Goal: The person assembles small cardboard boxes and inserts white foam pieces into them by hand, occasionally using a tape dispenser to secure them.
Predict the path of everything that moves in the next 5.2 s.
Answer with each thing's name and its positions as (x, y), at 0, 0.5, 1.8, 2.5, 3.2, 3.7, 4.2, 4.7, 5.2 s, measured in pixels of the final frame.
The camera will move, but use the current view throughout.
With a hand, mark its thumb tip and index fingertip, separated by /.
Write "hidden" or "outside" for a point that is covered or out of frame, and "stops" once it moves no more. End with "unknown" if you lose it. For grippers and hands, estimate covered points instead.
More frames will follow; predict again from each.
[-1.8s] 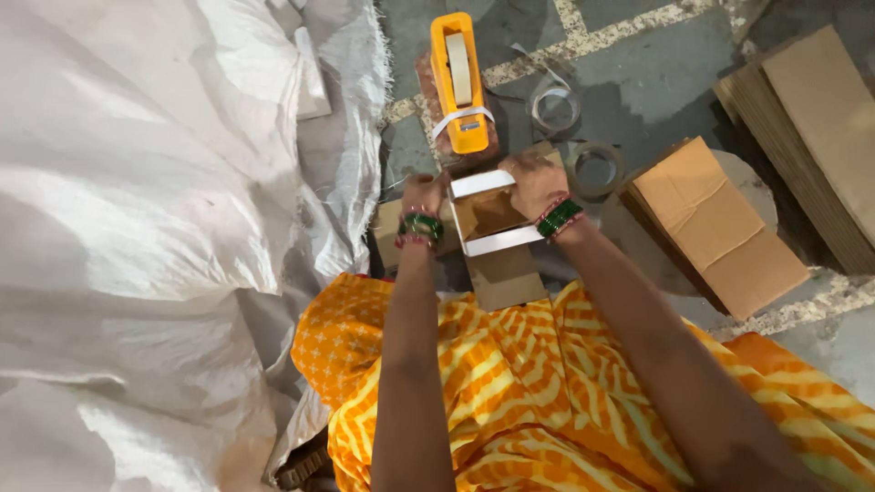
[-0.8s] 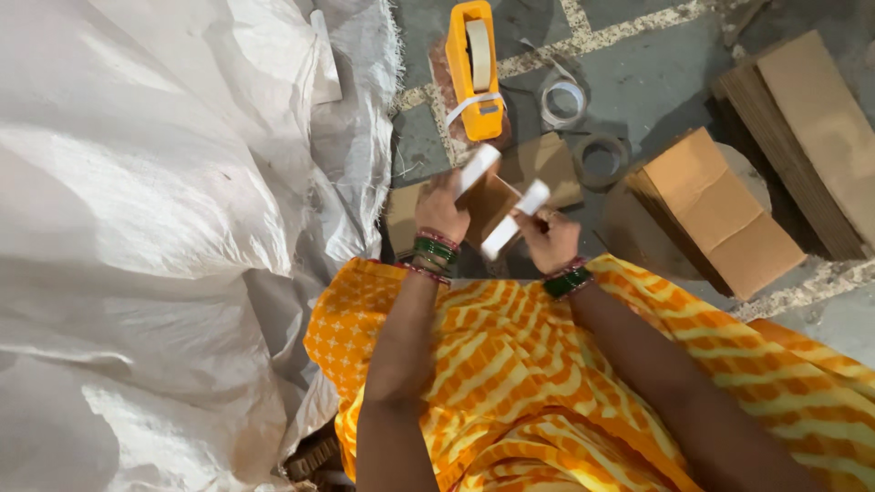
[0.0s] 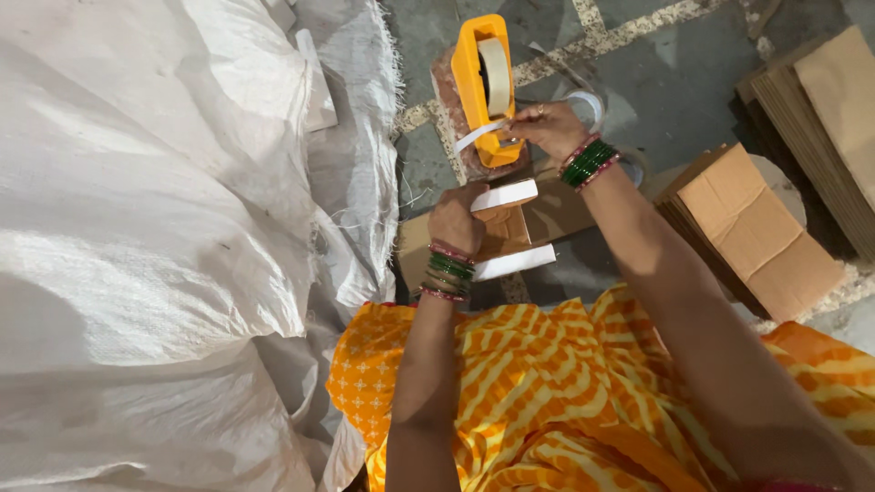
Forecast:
cardboard-wrapped U-shaped foam box: (506, 230) (505, 232) (500, 233) (504, 233) (502, 246) (519, 218) (517, 213) (509, 222) (509, 220)
left hand: (471, 215)/(484, 187) (473, 216)/(483, 189) (478, 218)/(479, 194) (475, 228)/(478, 203) (478, 225)/(487, 206) (480, 206)/(490, 182) (477, 123)/(468, 114) (471, 118)/(470, 117) (493, 225)/(493, 223)
right hand: (508, 127)/(508, 123) (538, 232)/(542, 232) (508, 161)/(506, 161) (502, 161)/(508, 161) (514, 196)/(513, 187) (540, 197)/(544, 146) (538, 182)/(533, 163) (530, 192)/(520, 168) (533, 189)/(520, 171)

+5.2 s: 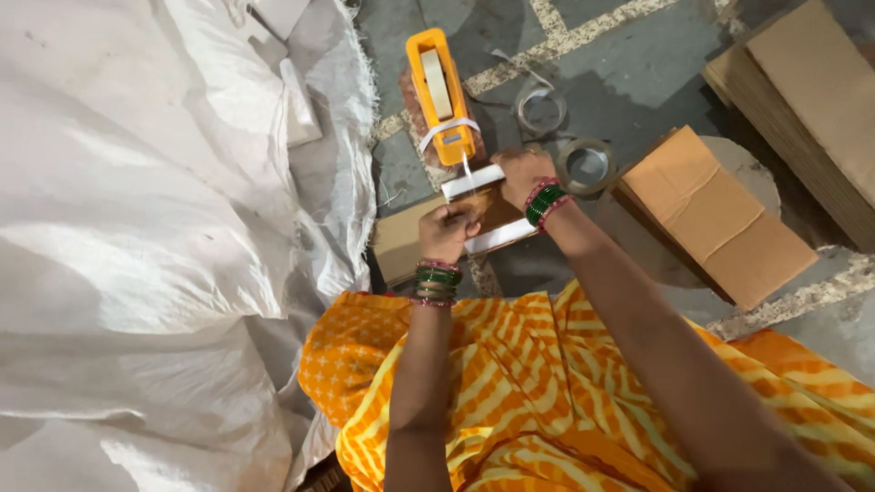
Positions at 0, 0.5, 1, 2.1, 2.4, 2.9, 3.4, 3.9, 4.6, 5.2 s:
cardboard-wrapped U-shaped foam box: (487, 208) (491, 210) (492, 215) (473, 205) (453, 205) (462, 202) (460, 202) (473, 204) (478, 194) (481, 194)
left hand: (471, 212)/(471, 211) (451, 212)/(435, 209) (468, 161)/(463, 171) (435, 218)/(454, 233) (446, 228)/(418, 210) (456, 220)/(411, 209) (458, 216)/(414, 204) (469, 227)/(427, 209) (463, 226)/(421, 202) (468, 218)/(424, 201)
right hand: (508, 177)/(495, 161) (509, 180)/(498, 163) (509, 183)/(500, 169) (506, 205)/(527, 188) (489, 247)/(504, 221) (496, 138)/(498, 133) (458, 166)/(464, 155) (475, 226)/(489, 207) (477, 201)/(470, 198) (478, 187)/(468, 188)

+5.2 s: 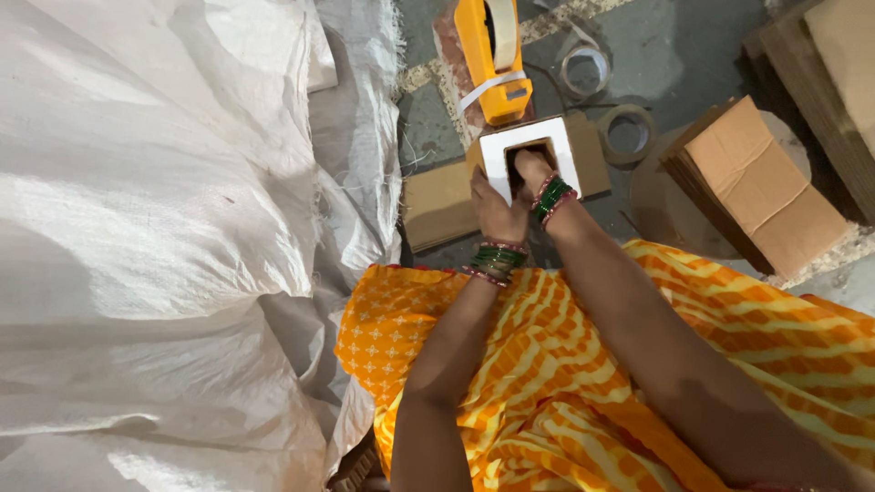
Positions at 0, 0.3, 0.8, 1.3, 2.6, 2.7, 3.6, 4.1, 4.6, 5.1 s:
cardboard-wrapped U-shaped foam box: (528, 163) (528, 164) (532, 170) (534, 186) (578, 194) (567, 197) hidden hidden hidden hidden
left hand: (523, 189)/(475, 168) (516, 200)/(474, 170) (522, 205)/(484, 173) (516, 219)/(478, 183) (495, 243)/(486, 205) (485, 226)/(466, 187) (408, 188)/(395, 174) (415, 195)/(403, 181) (451, 231)/(443, 204) (610, 299)/(596, 249)
right hand: (517, 156)/(504, 156) (513, 168)/(503, 164) (539, 168)/(537, 162) (513, 123)/(520, 118) (596, 187)/(589, 163) (598, 223)/(600, 178) (420, 81)/(404, 17) (622, 291)/(574, 236) (827, 176)/(848, 119) (709, 230)/(738, 159)

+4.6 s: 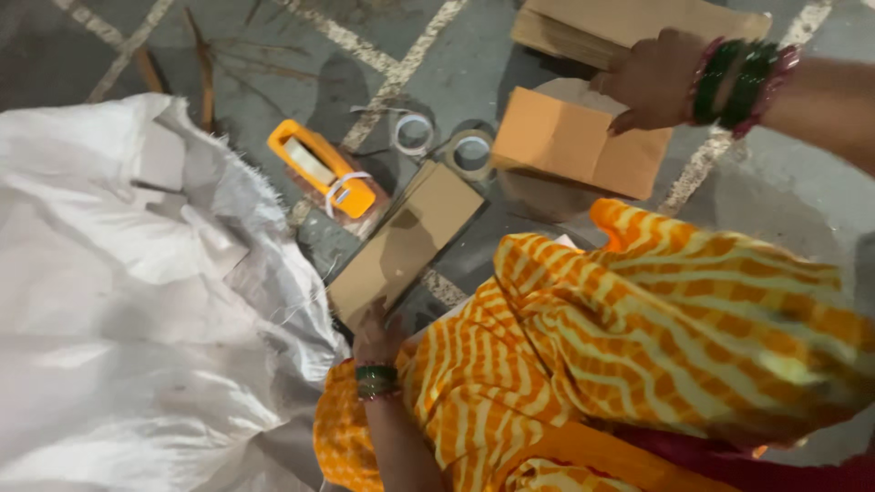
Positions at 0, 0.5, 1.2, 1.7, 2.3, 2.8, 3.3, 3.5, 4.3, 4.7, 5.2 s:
large white woven sack: (144, 314) (144, 314) (144, 314) (144, 314) (144, 314) outside outside outside outside outside outside
left hand: (400, 316)/(383, 298) (552, 302)/(522, 266) (600, 319)/(564, 323) (449, 299)/(450, 288) outside (247, 395)/(174, 401) outside outside outside outside outside
right hand: (616, 138)/(606, 90) (597, 202)/(582, 138) (588, 226)/(550, 200) (574, 261)/(541, 253) (559, 259)/(533, 248) (559, 249)/(537, 235) (556, 249)/(534, 232) (555, 249)/(534, 233) (561, 234)/(535, 216) (547, 235)/(524, 216) (533, 231)/(512, 210)

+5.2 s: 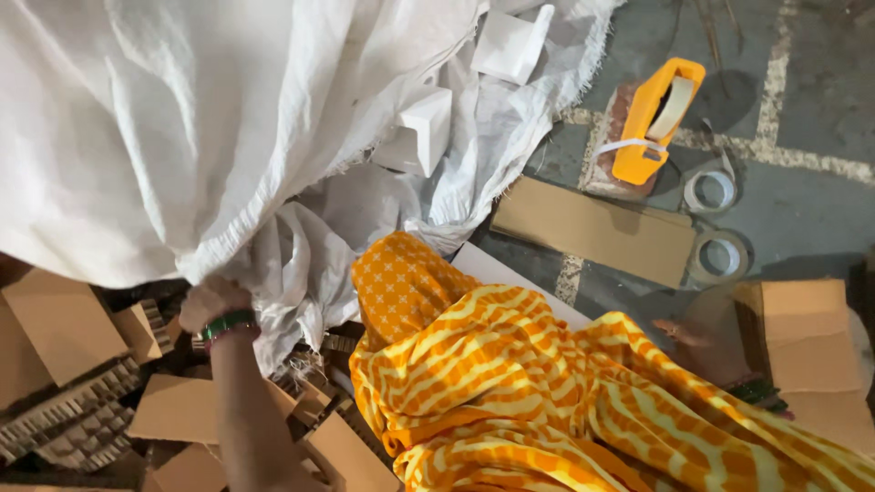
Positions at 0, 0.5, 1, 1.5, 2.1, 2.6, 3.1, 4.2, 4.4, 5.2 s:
white U-shaped foam piece: (418, 133) (439, 121) (502, 167) (607, 239) (624, 238) (628, 238) (653, 243) (668, 252) (675, 248) (664, 258)
long brown cardboard strip: (593, 231) (593, 231) (593, 231) (593, 231) (615, 253) (614, 253) (646, 258) (657, 258) (664, 253) (667, 261)
large white woven sack: (246, 137) (623, 38) stops
left hand: (239, 276)/(225, 286) (466, 174)/(438, 150) (503, 221)/(491, 202) (593, 297)/(582, 283) (599, 301)/(596, 286) (602, 301)/(605, 280) (630, 323)/(622, 273) (579, 246)/(560, 217) (622, 273)/(624, 248) (621, 294)/(667, 215)
right hand: (650, 334)/(659, 305) (650, 352)/(659, 321) (643, 387)/(652, 360) (664, 294)/(696, 287) (668, 290)/(700, 291) (676, 297)/(690, 293) (675, 264)/(674, 266) (655, 283)/(715, 259) (657, 281)/(714, 257) (649, 260)/(665, 231)

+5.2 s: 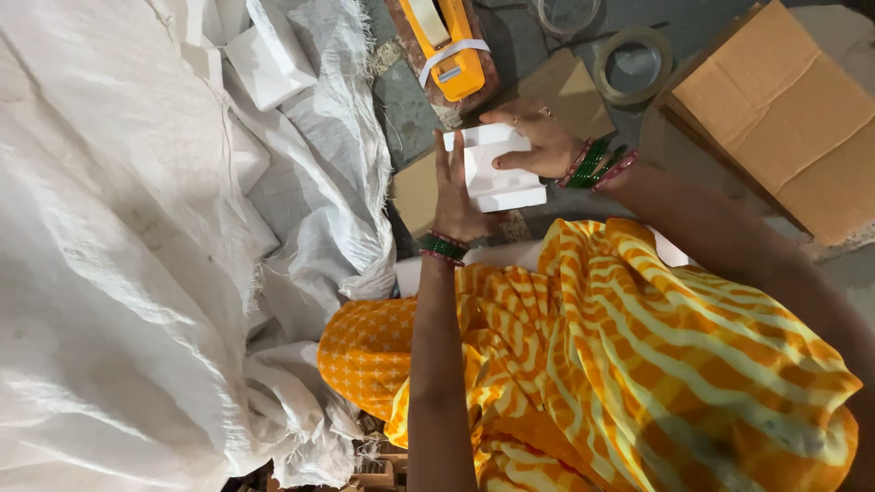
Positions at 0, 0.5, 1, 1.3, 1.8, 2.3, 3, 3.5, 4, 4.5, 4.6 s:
white U-shaped foam piece: (495, 167) (498, 167) (487, 156) (487, 154) (490, 157) (476, 180) (462, 160) (497, 177) stops
long brown cardboard strip: (495, 175) (498, 177) (505, 172) (506, 171) hidden hidden (504, 194) stops
creased orange-brown cardboard sheet: (793, 120) (793, 120) (793, 120) (794, 101) (523, 123) (512, 127) (515, 145) (508, 161) (503, 172) stops
left hand: (509, 215)/(454, 132) (508, 212)/(459, 133) (508, 202)/(453, 129) (507, 199)/(455, 125) (511, 203)/(463, 121) (504, 203)/(464, 122) (496, 162)/(462, 153) (494, 181)/(475, 185) (487, 170)/(479, 179) (477, 175)/(464, 169) (477, 174)/(461, 171)
right hand: (497, 165)/(483, 118) (496, 170)/(475, 124) (686, 156)/(769, 28) (723, 171)/(827, 42) (506, 170)/(544, 86) (521, 151)/(529, 120) (523, 163)/(527, 134) (523, 173)/(524, 142) (515, 150)/(523, 131) (520, 153)/(536, 142) (521, 153)/(535, 143)

